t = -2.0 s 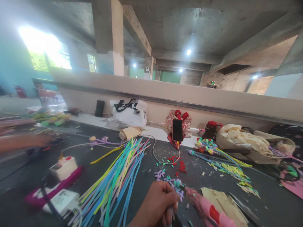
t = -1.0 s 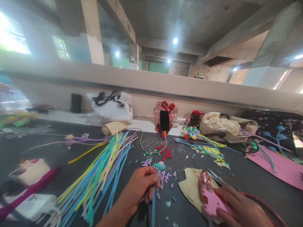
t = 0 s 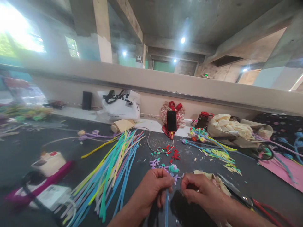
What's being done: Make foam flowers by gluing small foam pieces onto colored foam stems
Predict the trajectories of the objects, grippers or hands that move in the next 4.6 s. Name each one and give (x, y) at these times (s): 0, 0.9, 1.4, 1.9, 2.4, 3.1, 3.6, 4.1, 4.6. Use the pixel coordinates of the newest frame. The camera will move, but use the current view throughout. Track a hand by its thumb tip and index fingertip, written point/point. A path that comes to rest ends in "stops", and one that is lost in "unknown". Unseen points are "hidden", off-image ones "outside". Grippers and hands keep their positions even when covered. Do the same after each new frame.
blue stem with teal foam flower: (167, 199) (167, 194) (167, 194) (167, 195) (167, 195) (167, 194) (168, 192) (167, 189) (168, 186)
left hand: (176, 179)/(172, 186) (174, 181)/(171, 188) (173, 183)/(171, 188) (173, 186)/(172, 190) (172, 186)/(171, 190) (172, 186)/(171, 188) (172, 184)/(171, 188) (174, 178)/(169, 181) (171, 179)/(169, 182)
right hand: (186, 196)/(184, 198) (183, 176)/(184, 176) (179, 174)/(181, 177) (179, 175)/(179, 179) (179, 174)/(178, 176) (179, 173)/(178, 176) (182, 165)/(181, 173) (189, 173)/(185, 177) (188, 176)/(177, 173)

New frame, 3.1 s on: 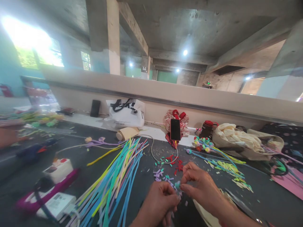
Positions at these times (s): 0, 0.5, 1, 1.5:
blue stem with teal foam flower: (173, 209) (173, 207) (173, 203) (173, 201)
left hand: (177, 201)/(176, 203) (178, 198)/(177, 202) (180, 191)/(175, 195) (176, 192)/(174, 196)
right hand: (185, 187)/(184, 190) (188, 178)/(187, 186) (196, 187)/(192, 191) (194, 190)/(183, 186)

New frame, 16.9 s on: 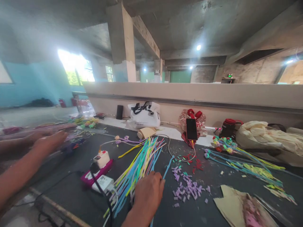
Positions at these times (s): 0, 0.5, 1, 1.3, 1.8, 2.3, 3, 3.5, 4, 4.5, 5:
blue stem with curled tip: (163, 177) (173, 178) (187, 186) (181, 195) (173, 189) (167, 192) (167, 187) (173, 188) (183, 195) (186, 204) (187, 199)
small teal foam piece: hidden hidden hidden hidden hidden hidden hidden (191, 172) (196, 174) (197, 180) (196, 175)
left hand: (160, 180)/(160, 182) (164, 187)/(165, 192) unknown

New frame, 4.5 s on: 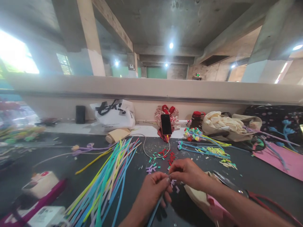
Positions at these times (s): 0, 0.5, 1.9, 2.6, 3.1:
pink hot glue gun: (216, 207) (216, 207) (216, 207) (217, 202) (240, 193)
blue stem with curled tip: (158, 204) (158, 200) (158, 201) (166, 204) (196, 210)
left hand: (171, 179)/(171, 184) (168, 174)/(169, 181) (170, 177)/(169, 184) (180, 186)/(178, 192) (205, 197)/(205, 207)
right hand: (172, 178)/(170, 180) (170, 174)/(166, 173) (166, 172)/(165, 176) (233, 224)/(220, 202) (242, 200)/(236, 199)

